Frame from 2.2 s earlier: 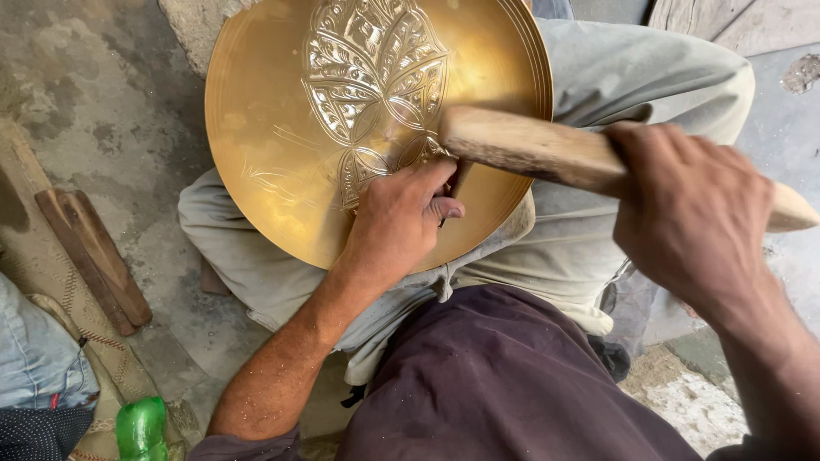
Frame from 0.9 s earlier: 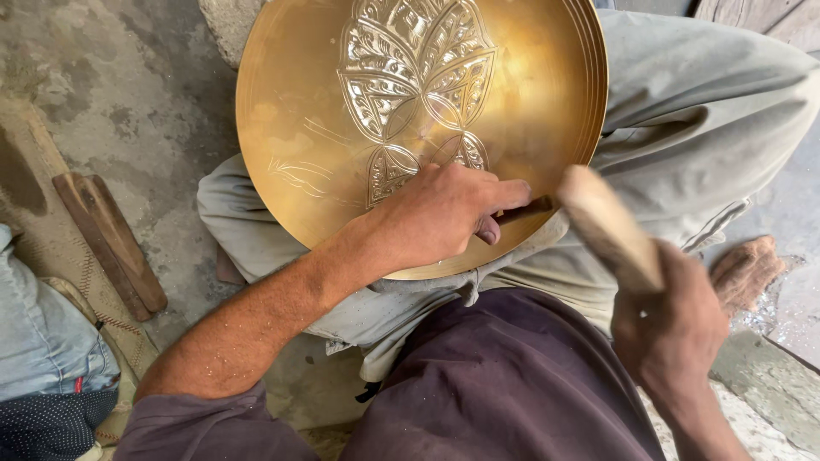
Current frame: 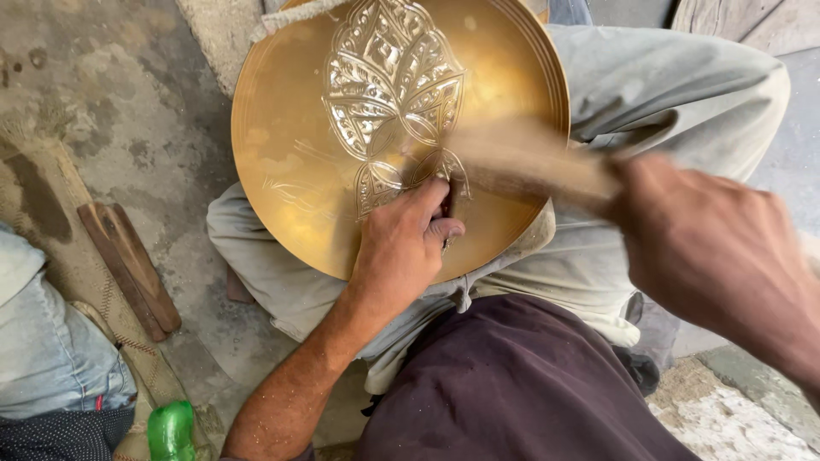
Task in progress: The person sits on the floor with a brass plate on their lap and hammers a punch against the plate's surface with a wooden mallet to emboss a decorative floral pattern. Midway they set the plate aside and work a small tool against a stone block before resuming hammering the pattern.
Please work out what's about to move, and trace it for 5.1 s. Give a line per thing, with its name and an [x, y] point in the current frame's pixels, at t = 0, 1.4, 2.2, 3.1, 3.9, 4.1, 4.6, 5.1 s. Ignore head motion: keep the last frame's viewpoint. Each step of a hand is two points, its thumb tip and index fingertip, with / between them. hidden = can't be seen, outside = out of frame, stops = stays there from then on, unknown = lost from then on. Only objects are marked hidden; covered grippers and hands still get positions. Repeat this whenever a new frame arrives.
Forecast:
wooden mallet stick: [602, 182] [650, 168] [580, 248] [639, 174] [641, 168] [608, 206] [744, 237] [705, 233]
small metal punch: [451, 199] [466, 207] [461, 212] [458, 210] [452, 213] [452, 215] [322, 230] [250, 202]
left hand: [463, 223]/[441, 202] [455, 235]/[456, 212] [446, 235]/[450, 220] [447, 240]/[447, 216] [442, 245]/[438, 223] [443, 246]/[435, 224] [354, 239]/[342, 231] [281, 186]/[281, 180]
right hand: [648, 213]/[656, 202] [623, 241]/[676, 210] [617, 296]/[630, 265] [626, 264]/[686, 220] [624, 265]/[675, 244] [600, 275]/[640, 237] [694, 244]/[701, 233] [645, 230]/[674, 210]

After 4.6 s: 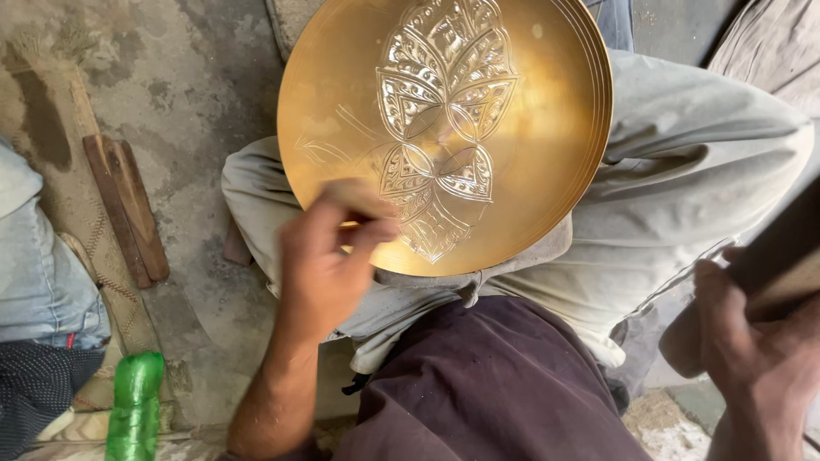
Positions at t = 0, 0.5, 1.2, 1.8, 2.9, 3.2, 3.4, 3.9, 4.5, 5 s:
embossed brass plate: [445, 122] [443, 105] [448, 91] [457, 123] [447, 138] [449, 135] [457, 131] [455, 129] [450, 115] [450, 115]
wooden mallet stick: [762, 282] [719, 274] [634, 279] [603, 278] stops
small metal punch: [363, 205] [287, 165] [304, 186] [251, 21] outside [328, 76] [273, 144] outside outside [282, 227]
white knotted rope: outside outside outside hidden outside [419, 4] [382, 40] [454, 66] [433, 59] [433, 59]
left hand: [393, 220]/[382, 210] [323, 154]/[321, 148] [335, 155]/[341, 167] [301, 16]/outside outside [354, 99]/[340, 94] [307, 146]/[293, 116] outside outside [294, 226]/[284, 204]
right hand: [707, 282]/[719, 272] [658, 261]/[688, 246] [585, 275]/[639, 252] outside [575, 29]/[598, 45] [579, 30]/outside [571, 32]/outside outside [656, 7]/outside [668, 207]/[682, 193]

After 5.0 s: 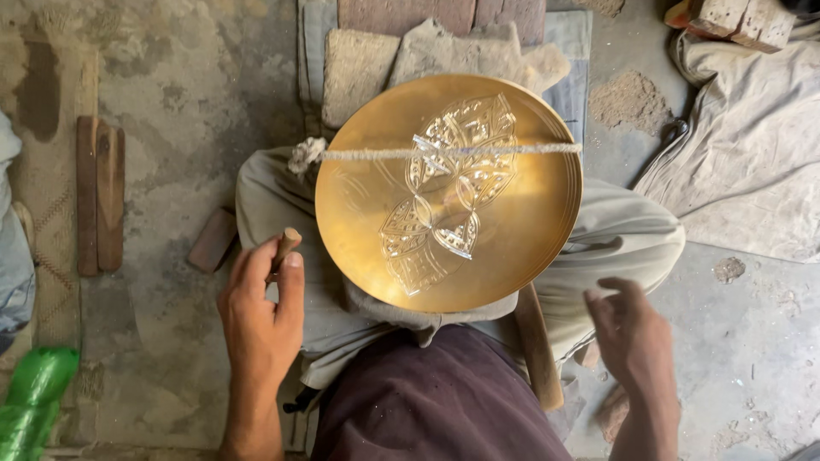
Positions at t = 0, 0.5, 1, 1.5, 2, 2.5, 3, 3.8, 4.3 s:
wooden mallet stick: [538, 346] [543, 354] [621, 205] [499, 244] [466, 256] [451, 241] [449, 205] [449, 211] [473, 218]
small metal punch: [284, 247] [391, 250] [409, 255] [421, 259] [424, 265] [416, 257] [418, 258] stops
left hand: [296, 248]/[291, 228] [416, 261]/[400, 251] [436, 262]/[420, 259] [443, 262]/[425, 262] [446, 264]/[429, 263] [441, 264]/[424, 263] [443, 263]/[425, 260] [446, 264]/[426, 263] [447, 265]/[426, 256]
right hand: [593, 294]/[604, 285] [527, 349]/[555, 320] [629, 254]/[678, 191] [559, 195]/[534, 175] [546, 187]/[526, 183] [563, 196]/[513, 163] [563, 206]/[545, 154] [556, 205]/[536, 155] [591, 211]/[564, 171]

